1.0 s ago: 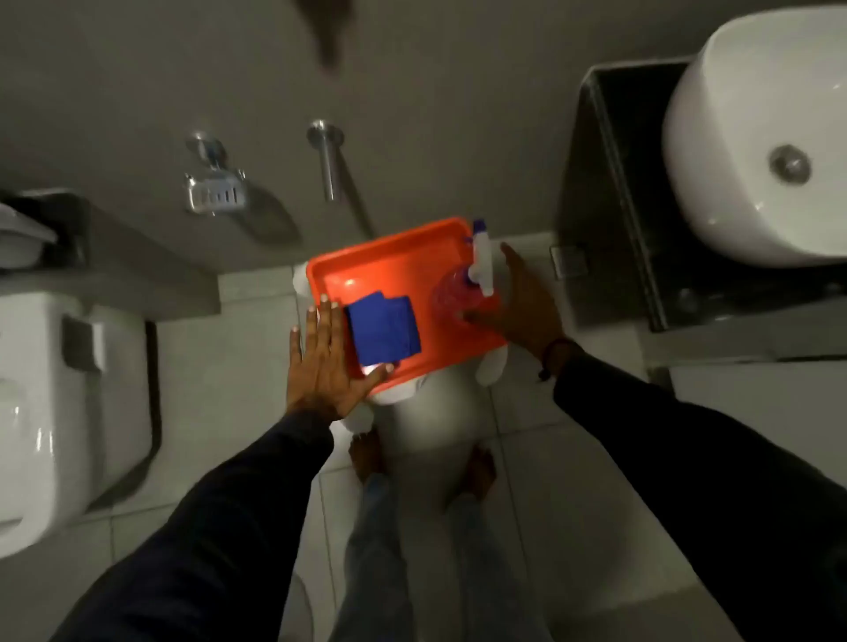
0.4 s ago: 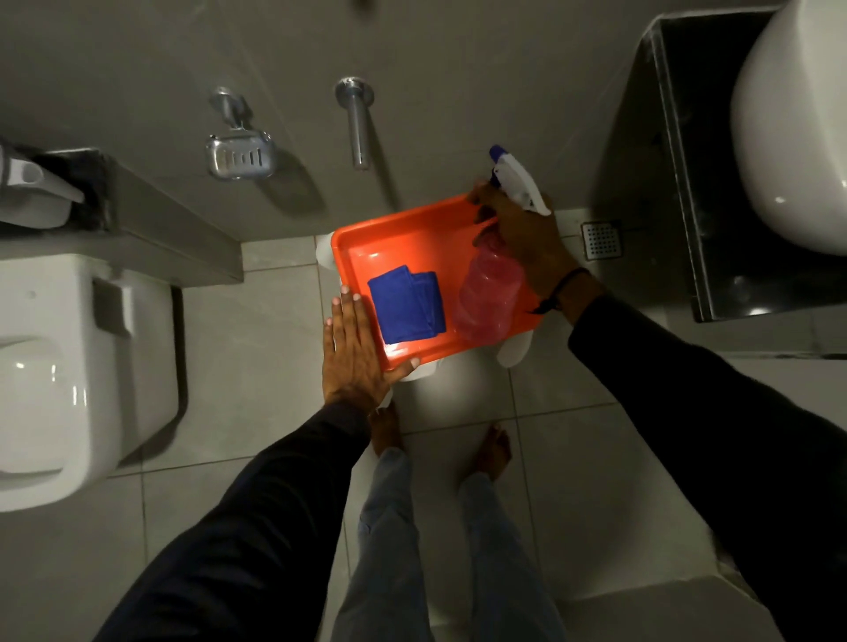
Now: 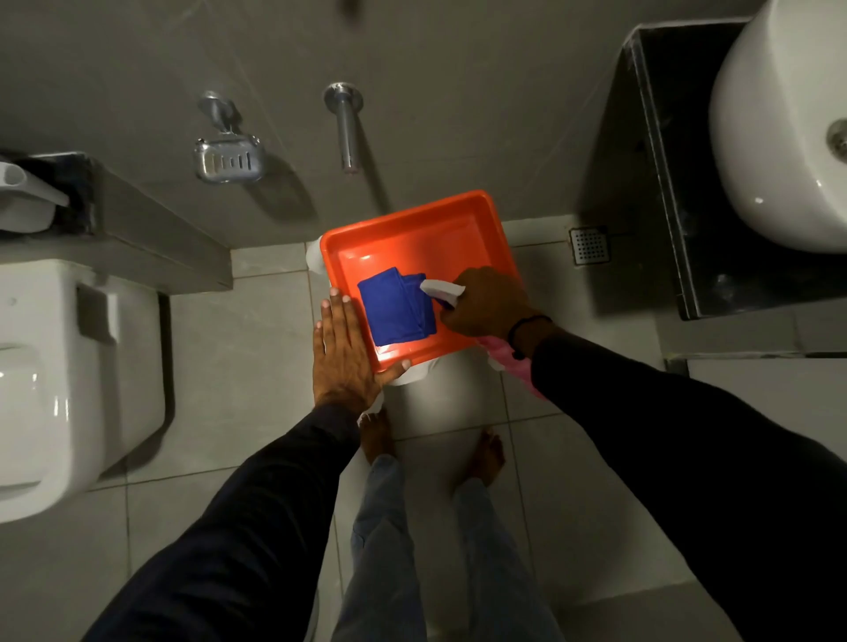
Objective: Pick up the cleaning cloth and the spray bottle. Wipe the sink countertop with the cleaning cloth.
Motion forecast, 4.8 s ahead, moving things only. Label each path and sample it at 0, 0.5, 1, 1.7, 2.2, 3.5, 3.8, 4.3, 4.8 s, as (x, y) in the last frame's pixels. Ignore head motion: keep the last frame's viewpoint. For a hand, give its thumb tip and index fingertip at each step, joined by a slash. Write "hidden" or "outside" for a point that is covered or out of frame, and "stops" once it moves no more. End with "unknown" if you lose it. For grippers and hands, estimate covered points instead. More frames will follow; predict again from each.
blue cleaning cloth: (397, 307) (397, 307) (397, 307) (397, 307) (407, 298) (756, 294) (742, 290) (712, 212) (679, 39)
pink spray bottle: (495, 344) (488, 352) (489, 260) (499, 245) stops
left hand: (409, 360)/(347, 304) (409, 360)/(348, 305) (411, 358)/(347, 304) (386, 329)/(364, 300) (391, 313)/(371, 287) (748, 306)/(731, 279) (728, 333)/(747, 272) (708, 250)/(717, 188) (681, 68)/(664, 36)
right hand: (443, 307)/(459, 294) (434, 320)/(456, 307) (479, 196)/(483, 209) (450, 307)/(477, 308) (412, 311)/(430, 317) outside outside outside (845, 165)/outside

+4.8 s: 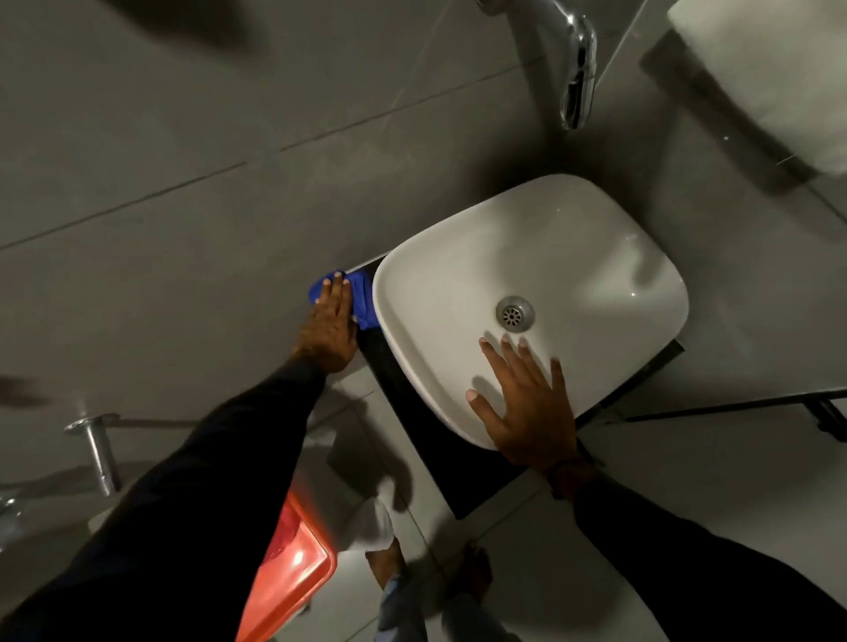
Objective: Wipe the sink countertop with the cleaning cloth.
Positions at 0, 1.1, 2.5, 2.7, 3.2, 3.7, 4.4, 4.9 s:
blue cleaning cloth: (347, 299) (456, 482) (470, 486) (492, 483) (650, 389) (646, 396) (639, 398) (582, 444)
left hand: (353, 324)/(341, 292) (464, 521)/(461, 467) (474, 438)/(460, 377) (472, 435)/(459, 376) (463, 433)/(446, 376) (465, 433)/(444, 378) (463, 430)/(440, 379) (489, 456)/(441, 442)
right hand: (474, 392)/(491, 340) (482, 393)/(488, 349) (458, 530)/(448, 480) (483, 521)/(471, 473) (638, 407)/(630, 369) (638, 424)/(628, 383) (621, 424)/(618, 380) (582, 454)/(561, 418)

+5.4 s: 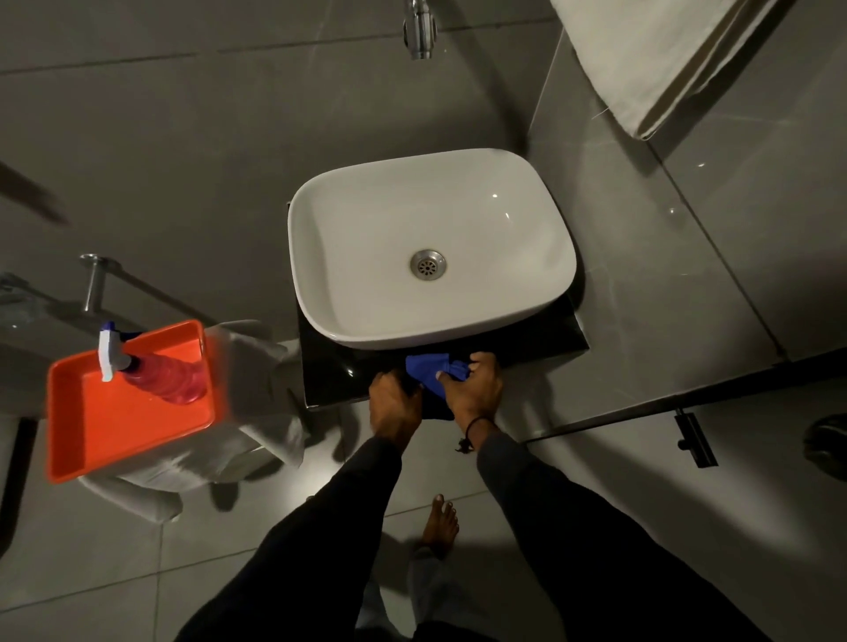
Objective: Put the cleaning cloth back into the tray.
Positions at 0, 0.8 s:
blue cleaning cloth: (435, 373) (183, 465)
left hand: (419, 385)/(414, 383) (165, 471)/(164, 464)
right hand: (440, 375)/(469, 360) (190, 471)/(204, 459)

